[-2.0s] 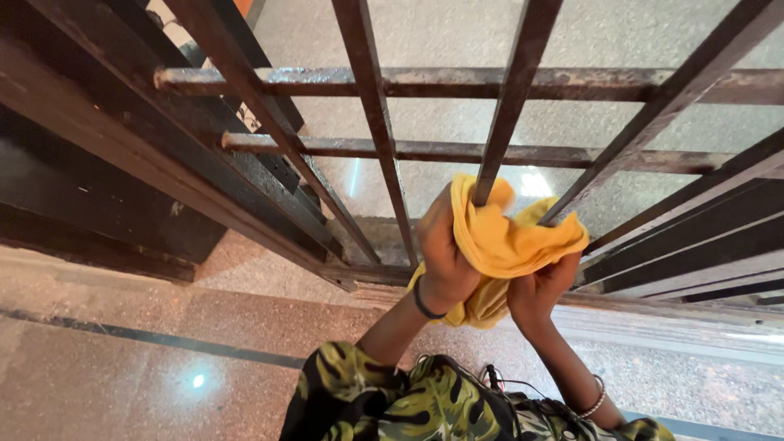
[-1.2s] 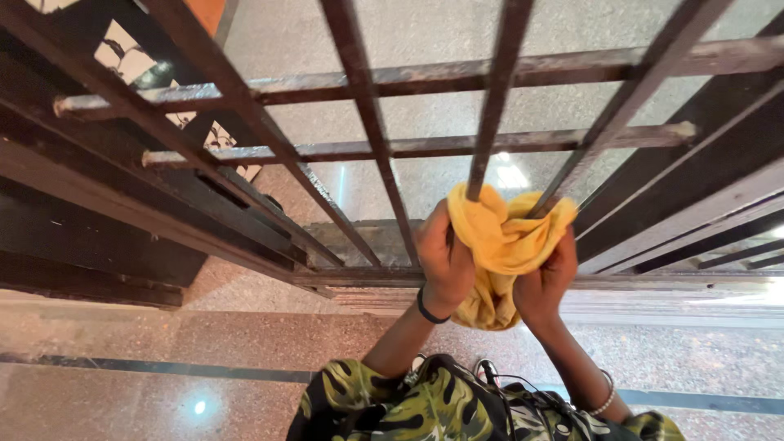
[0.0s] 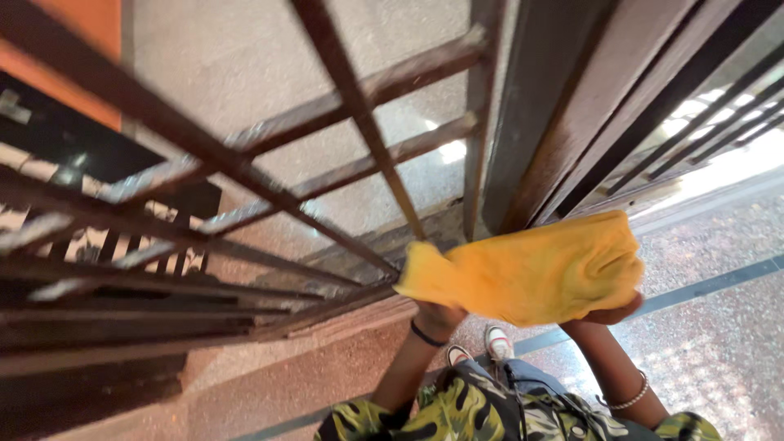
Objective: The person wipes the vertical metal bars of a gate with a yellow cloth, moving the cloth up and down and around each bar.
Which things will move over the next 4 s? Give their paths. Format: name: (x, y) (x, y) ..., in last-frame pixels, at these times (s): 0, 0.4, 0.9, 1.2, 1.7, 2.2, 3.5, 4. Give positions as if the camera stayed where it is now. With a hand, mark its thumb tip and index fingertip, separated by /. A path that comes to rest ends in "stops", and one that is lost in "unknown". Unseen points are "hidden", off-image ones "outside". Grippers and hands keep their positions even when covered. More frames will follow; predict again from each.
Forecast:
yellow cloth: (529, 272) (518, 218) (427, 201) (464, 198) (541, 186) (509, 204) (494, 222) (509, 225)
left hand: (471, 261)/(456, 246) (524, 209)/(493, 166) (464, 196)/(435, 180) (477, 223)/(475, 201) (499, 282)/(467, 258) (488, 275)/(454, 242) (491, 291)/(475, 256) (513, 296)/(512, 277)
right hand: (563, 254)/(556, 242) (555, 244)/(549, 222) (491, 270)/(507, 228) (501, 274)/(529, 233) (553, 161)/(567, 154) (525, 163)/(557, 146) (511, 178)/(520, 169) (515, 195)/(524, 187)

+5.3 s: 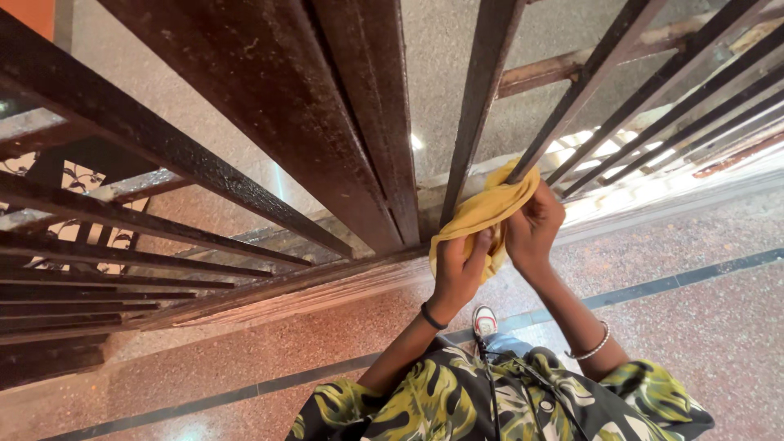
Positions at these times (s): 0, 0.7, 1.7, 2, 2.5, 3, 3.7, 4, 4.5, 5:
yellow cloth: (483, 214) (571, 205) (540, 198) (535, 216) (543, 198) (584, 160) (531, 194) (530, 210) (522, 217) (512, 233)
left hand: (488, 233)/(489, 218) (490, 273)/(485, 237) (476, 306)/(468, 281) (456, 303)/(452, 281) (446, 304)/(450, 283) (470, 290)/(473, 272) (479, 285)/(478, 268) (474, 288)/(475, 269) (481, 291)/(481, 272) (480, 295)/(471, 271)
right hand: (507, 193)/(505, 182) (592, 194)/(649, 186) (549, 142)/(547, 138) (524, 169)/(521, 153) (586, 139)/(595, 106) (589, 114)/(605, 74) (520, 168)/(545, 137) (525, 183)/(528, 172) (509, 188)/(524, 173) (504, 198)/(506, 193)

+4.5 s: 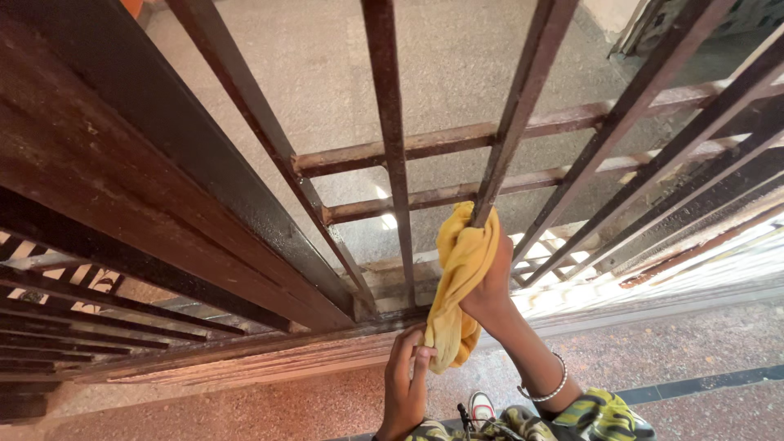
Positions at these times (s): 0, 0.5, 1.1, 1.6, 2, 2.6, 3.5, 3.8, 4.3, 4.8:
yellow cloth: (461, 279) (454, 294) (455, 287) (466, 279) (484, 290) (514, 269) (529, 271) (513, 277) (496, 297) (564, 263)
left hand: (424, 347)/(427, 329) (424, 351)/(419, 327) (428, 348)/(424, 326) (432, 348)/(429, 326) (428, 347)/(426, 327) (417, 352)/(414, 331) (428, 360)/(426, 336) (431, 359)/(428, 336) (438, 361)/(436, 338) (435, 368)/(432, 343)
right hand: (444, 252)/(456, 240) (446, 261)/(449, 257) (442, 255)/(446, 251) (453, 254)/(466, 230) (466, 281)/(497, 270) (521, 221)/(530, 212) (546, 231)/(558, 202) (523, 247)/(543, 211) (494, 264)/(508, 247) (579, 240)/(621, 225)

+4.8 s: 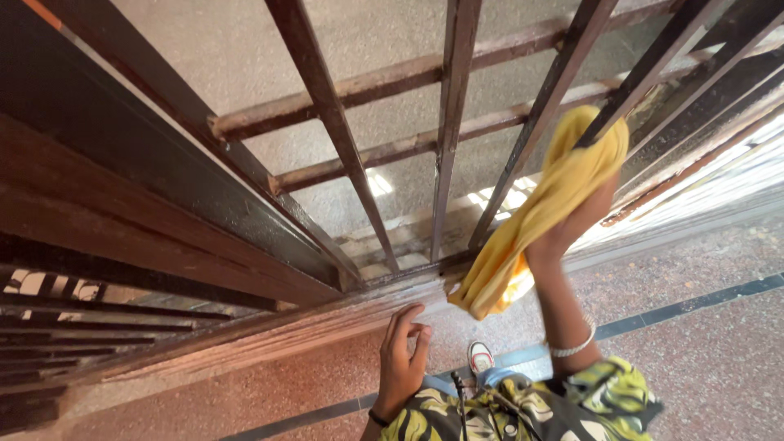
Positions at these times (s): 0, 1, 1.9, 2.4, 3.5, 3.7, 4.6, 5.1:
yellow cloth: (539, 208) (491, 247) (492, 234) (555, 186) (540, 221) (568, 199) (510, 268) (568, 209)
left hand: (427, 329)/(421, 306) (438, 327)/(434, 305) (424, 328)/(419, 306) (435, 330)/(431, 308) (446, 340)/(441, 321) (443, 332)/(437, 313) (452, 340)/(448, 317) (453, 344)/(447, 321)
right hand: (551, 182)/(592, 162) (495, 210)/(500, 201) (502, 191)/(523, 171) (567, 141)/(622, 118) (559, 171)/(564, 171) (600, 108)/(620, 104) (538, 214)/(525, 213) (588, 138)/(584, 131)

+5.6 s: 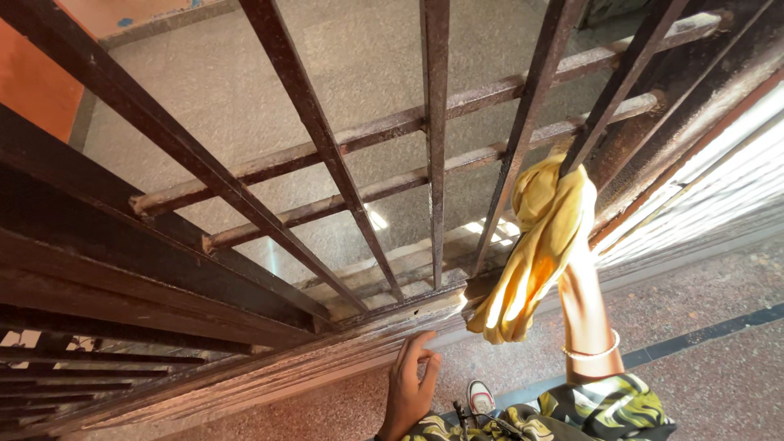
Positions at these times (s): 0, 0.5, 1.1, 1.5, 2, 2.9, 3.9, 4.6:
yellow cloth: (539, 243) (496, 278) (555, 222) (526, 251) (529, 247) (501, 267) (497, 283) (470, 269)
left hand: (437, 356)/(432, 334) (433, 356)/(428, 333) (433, 357)/(430, 337) (438, 356)/(435, 333) (433, 358)/(430, 334) (437, 362)/(433, 340) (427, 367)/(424, 344) (428, 317)/(418, 297)
right hand: (571, 166)/(546, 176) (526, 223)/(513, 225) (553, 184)/(614, 145) (542, 197)/(543, 188) (558, 194)/(553, 192) (505, 249)/(523, 234) (502, 238)/(509, 229) (473, 262)/(537, 237)

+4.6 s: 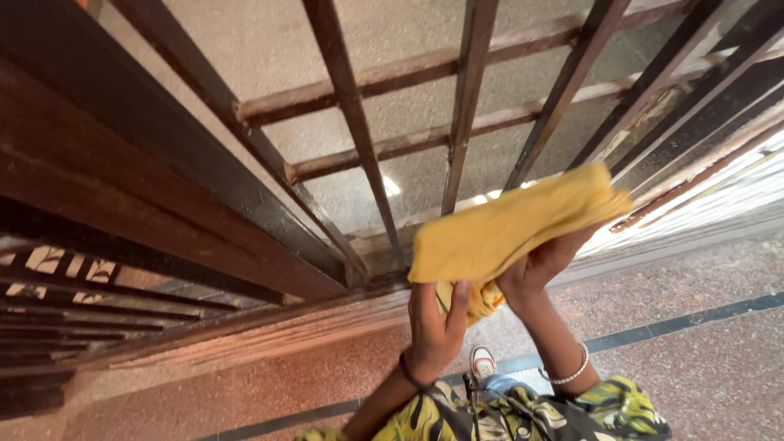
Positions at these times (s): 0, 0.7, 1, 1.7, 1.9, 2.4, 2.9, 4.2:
yellow cloth: (508, 235) (466, 230) (476, 216) (423, 211) (431, 180) (442, 147) (475, 151) (444, 235)
left hand: (463, 282)/(453, 262) (445, 226)/(445, 215) (445, 206)/(434, 182) (393, 202)/(394, 194) (403, 176)/(409, 161) (410, 136)/(418, 140) (421, 141)/(425, 132) (429, 235)/(430, 227)
right hand: (511, 229)/(580, 204) (489, 203)/(510, 190) (469, 215)/(531, 200) (442, 196)/(452, 166) (457, 157)/(462, 146) (464, 137)/(486, 119) (499, 152)/(558, 137) (479, 214)/(468, 214)

